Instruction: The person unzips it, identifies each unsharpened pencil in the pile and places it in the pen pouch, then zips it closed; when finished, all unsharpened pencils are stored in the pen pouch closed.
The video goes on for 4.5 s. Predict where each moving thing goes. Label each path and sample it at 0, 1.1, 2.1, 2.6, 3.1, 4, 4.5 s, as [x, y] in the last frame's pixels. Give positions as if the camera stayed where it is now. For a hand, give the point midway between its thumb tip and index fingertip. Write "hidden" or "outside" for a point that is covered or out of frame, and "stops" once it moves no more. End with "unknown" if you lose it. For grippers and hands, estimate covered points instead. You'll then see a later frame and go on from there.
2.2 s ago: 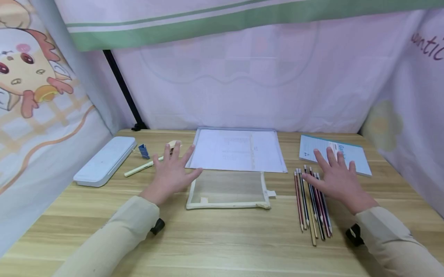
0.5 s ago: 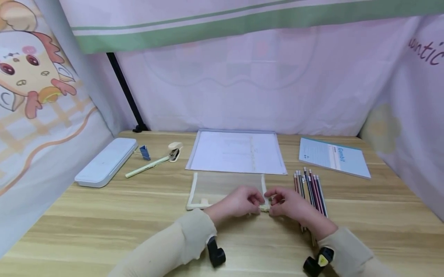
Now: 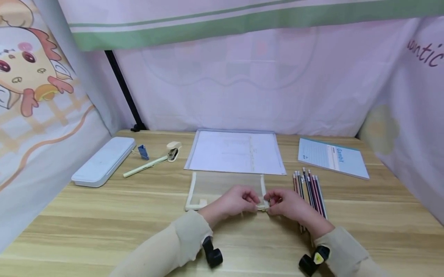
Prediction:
left hand: [254, 207] [188, 205] [217, 192] [222, 204] [221, 200] [217, 193] [216, 193]
right hand: [262, 205] [263, 205] [263, 206] [262, 203] [277, 195] [313, 202] [308, 201]

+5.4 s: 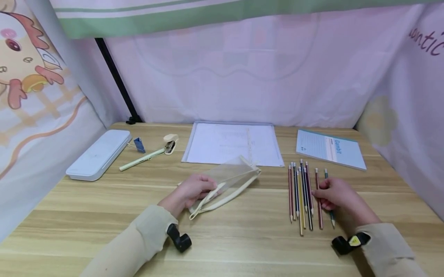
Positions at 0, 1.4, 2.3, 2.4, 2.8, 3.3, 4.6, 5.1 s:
translucent mesh zipper pen pouch: [224, 185] [236, 183] [232, 181] [232, 180] [231, 179] [232, 179] [241, 181] [237, 181]
red striped unsharpened pencil: [319, 200] [244, 185] [241, 185] [241, 185] [240, 184] [240, 184] hidden [242, 187]
black unsharpened pencil: [309, 198] [309, 198] [308, 197] [308, 197] [309, 198] [308, 190] [247, 178] [241, 166]
green sharpened pencil: [330, 199] [323, 183] stops
dark red sharpened pencil: hidden [309, 186] [309, 186] [309, 186] [315, 179] stops
left hand: [214, 186] [230, 183] [224, 179] [224, 178] [224, 177] [224, 177] [235, 179] [227, 175]
right hand: [312, 193] [239, 186] [303, 200] [303, 199] [305, 196] [302, 188] [237, 186] [263, 177]

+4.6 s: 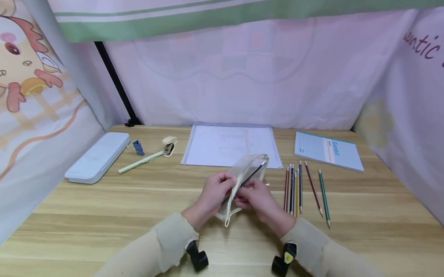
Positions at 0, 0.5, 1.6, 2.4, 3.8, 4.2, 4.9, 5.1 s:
translucent mesh zipper pen pouch: [240, 183] [236, 183] [223, 174] [223, 177] [224, 179] [238, 183] [246, 188] [244, 188]
red striped unsharpened pencil: hidden [241, 189] [234, 167] [233, 163] hidden hidden hidden hidden
black unsharpened pencil: [246, 180] [240, 168] [228, 172] hidden hidden hidden hidden hidden
yellow unsharpened pencil: [298, 199] hidden [306, 200] [306, 201] [302, 192] [283, 181] hidden hidden
dark blue sharpened pencil: [301, 189] [301, 189] [307, 175] [311, 185] stops
left hand: [234, 180] [226, 177] [212, 167] [210, 168] [217, 168] [233, 180] [242, 186] [239, 183]
right hand: [236, 187] [262, 178] [298, 191] [299, 196] [297, 184] [281, 172] [245, 186] [257, 181]

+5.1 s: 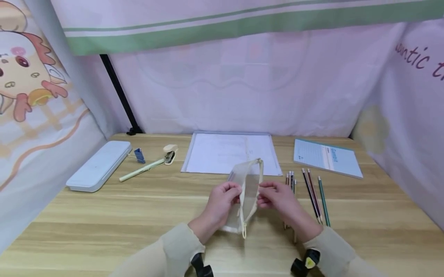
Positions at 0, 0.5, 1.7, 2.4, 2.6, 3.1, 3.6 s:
natural wood unsharpened pencil: [295, 209] [295, 209] [300, 190] [251, 185] hidden hidden hidden
right hand: [257, 187] [290, 199] [295, 185] [239, 197] [236, 200] [270, 191] [282, 191]

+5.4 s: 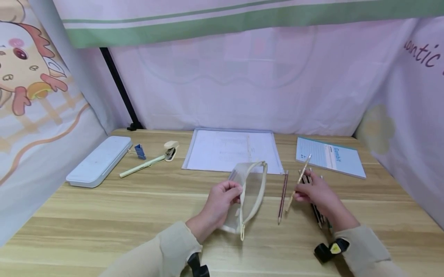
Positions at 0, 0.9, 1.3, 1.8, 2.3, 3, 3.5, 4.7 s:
translucent mesh zipper pen pouch: [246, 195] [256, 196] [254, 187] [252, 183] [250, 185] [247, 182] [250, 180] [240, 184]
left hand: [240, 189] [249, 189] [246, 178] [246, 174] [249, 179] [250, 209] [244, 206] [197, 191]
right hand: [294, 178] [247, 195] [264, 195] [258, 208] [258, 208] [256, 200] [254, 199] [286, 189]

